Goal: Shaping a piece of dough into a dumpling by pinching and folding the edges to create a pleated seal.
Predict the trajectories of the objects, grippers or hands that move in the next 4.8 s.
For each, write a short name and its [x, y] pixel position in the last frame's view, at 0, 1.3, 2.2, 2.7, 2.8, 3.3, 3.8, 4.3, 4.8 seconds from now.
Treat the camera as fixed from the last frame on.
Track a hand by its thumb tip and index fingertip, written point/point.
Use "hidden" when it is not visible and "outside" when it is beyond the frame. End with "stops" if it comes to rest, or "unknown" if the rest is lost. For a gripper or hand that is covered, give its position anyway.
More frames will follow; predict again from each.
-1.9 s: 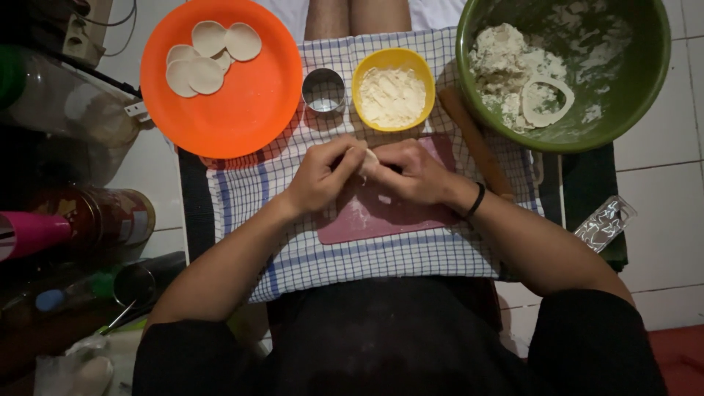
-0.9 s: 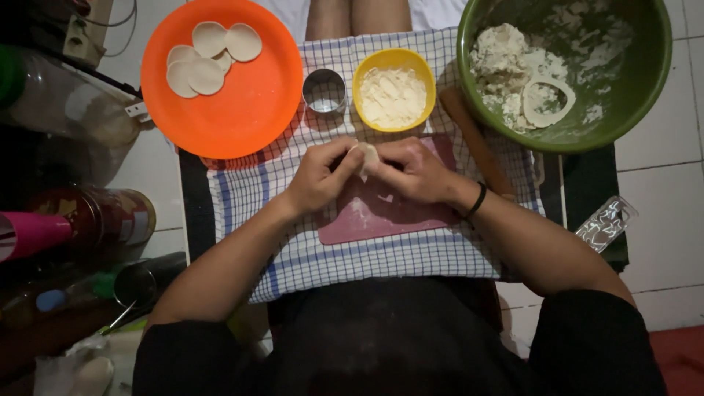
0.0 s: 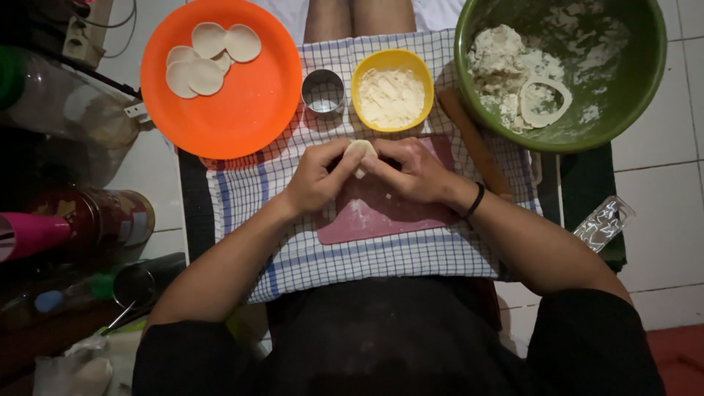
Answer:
left hand: [364, 149]/[361, 171] [363, 148]/[359, 174] [360, 145]/[357, 168] [357, 145]/[362, 161] [360, 147]/[364, 160] [350, 147]/[354, 159] [361, 150]/[361, 165] stops

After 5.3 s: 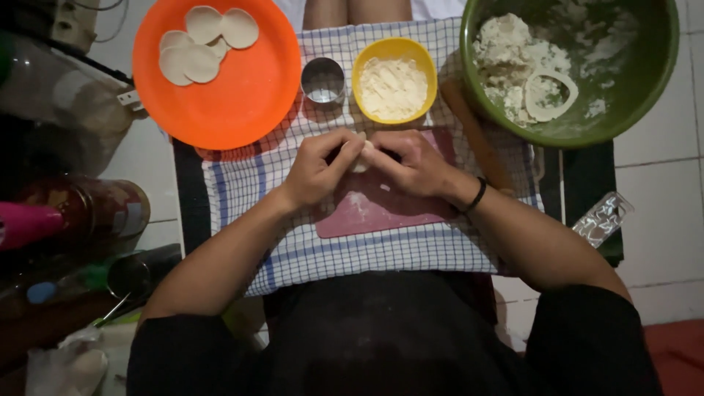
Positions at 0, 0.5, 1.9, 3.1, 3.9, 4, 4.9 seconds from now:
left hand: [362, 140]/[363, 159] [358, 137]/[365, 154] [363, 148]/[349, 178] [361, 146]/[354, 172] [369, 151]/[360, 175] [368, 152]/[359, 176] [364, 144]/[349, 173]

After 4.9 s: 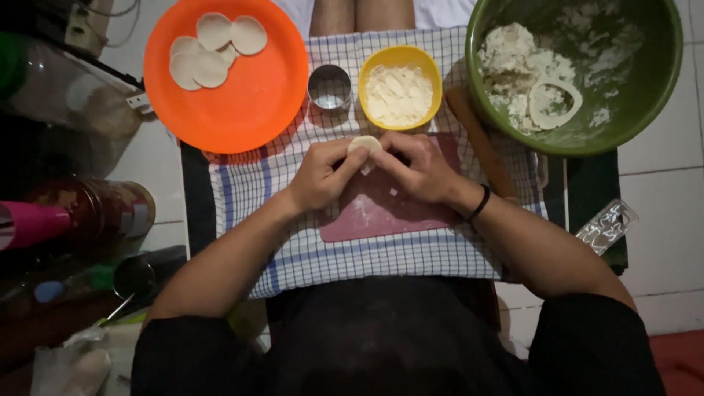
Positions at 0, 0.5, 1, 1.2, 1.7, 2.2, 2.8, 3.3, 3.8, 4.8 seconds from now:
left hand: [369, 146]/[354, 174] [373, 148]/[361, 177] [367, 146]/[356, 178] [367, 149]/[357, 179] [365, 144]/[357, 171] [365, 144]/[365, 167] [368, 147]/[365, 169] [368, 151]/[363, 172] [363, 144]/[362, 165] [366, 143]/[363, 163]
right hand: [372, 154]/[377, 161] [371, 157]/[375, 168] [369, 161]/[379, 169] [367, 162]/[379, 175] [370, 169]/[377, 181] [376, 149]/[392, 171] [371, 160]/[389, 178] [368, 159]/[386, 177] [376, 150]/[380, 162] [375, 148]/[381, 161]

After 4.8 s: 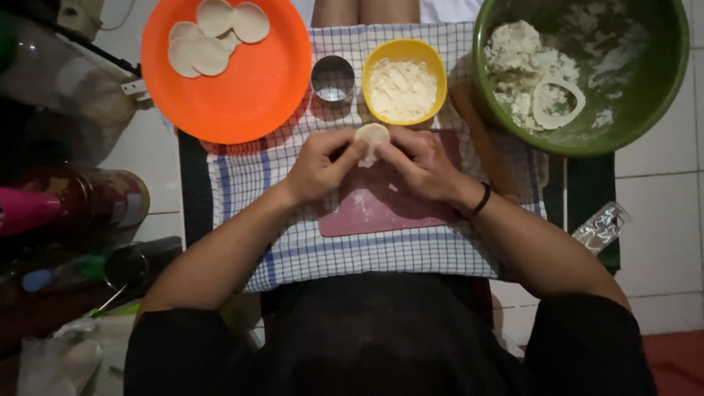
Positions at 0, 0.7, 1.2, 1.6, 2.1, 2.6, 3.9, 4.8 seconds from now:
small round piece of dumpling dough: [372, 141] [367, 148] [368, 151] [367, 156] [370, 148] [366, 145] [366, 153] [365, 156]
left hand: [366, 141]/[363, 161] [365, 141]/[351, 171] [366, 142]/[352, 172] [364, 145]/[355, 175] [368, 146]/[358, 169] [366, 143]/[356, 173] [369, 144]/[365, 168] [361, 141]/[354, 167]
right hand: [375, 146]/[381, 159] [369, 159]/[379, 168] [375, 152]/[381, 164] [369, 159]/[372, 168] [378, 144]/[380, 158] [368, 159]/[375, 166] [367, 164]/[373, 173] [369, 158]/[373, 167]

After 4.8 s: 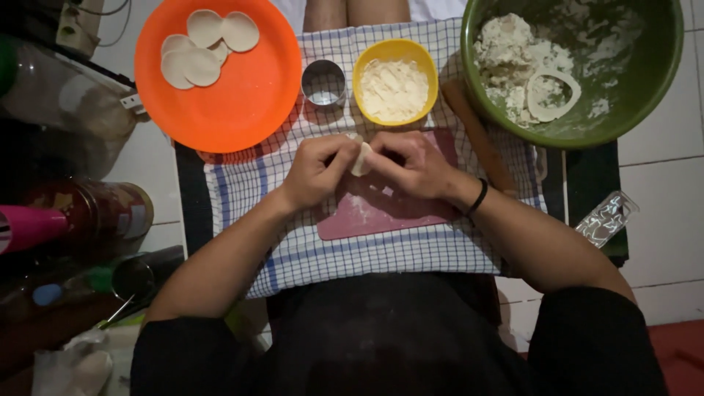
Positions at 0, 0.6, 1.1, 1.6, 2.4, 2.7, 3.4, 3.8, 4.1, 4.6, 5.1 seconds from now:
left hand: [356, 142]/[350, 167] [354, 136]/[353, 164] [361, 137]/[372, 146] [357, 139]/[371, 142] [359, 139]/[368, 144] [361, 140]/[367, 142] [359, 136]/[367, 138] [364, 142]/[370, 145] [359, 139]/[366, 141] [360, 144]/[367, 145] [353, 137]/[362, 138]

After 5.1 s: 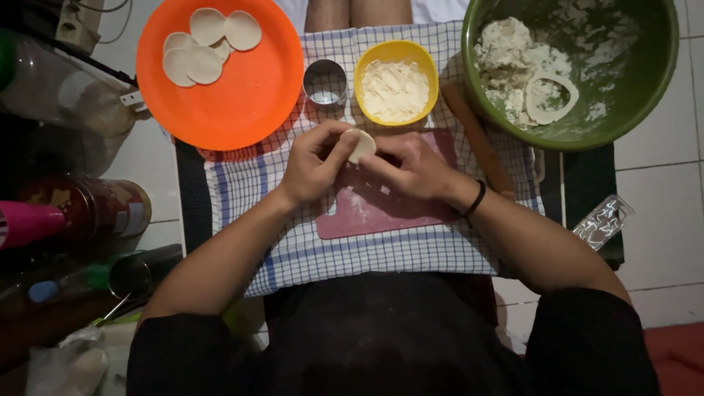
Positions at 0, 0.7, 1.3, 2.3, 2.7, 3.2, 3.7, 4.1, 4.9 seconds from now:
left hand: [355, 137]/[363, 137] [356, 130]/[365, 132] [360, 140]/[363, 133] [360, 137]/[364, 137] [360, 139]/[362, 140] [362, 135]/[365, 122] [364, 140]/[366, 126] [361, 139]/[362, 130] [369, 151]/[370, 147]
right hand: [363, 160]/[374, 170] [365, 155]/[369, 164] [364, 149]/[363, 148] [364, 141]/[360, 126] [366, 141]/[360, 130] [364, 143]/[360, 116] [368, 145]/[362, 116] [366, 145]/[360, 116] [358, 164]/[348, 121]

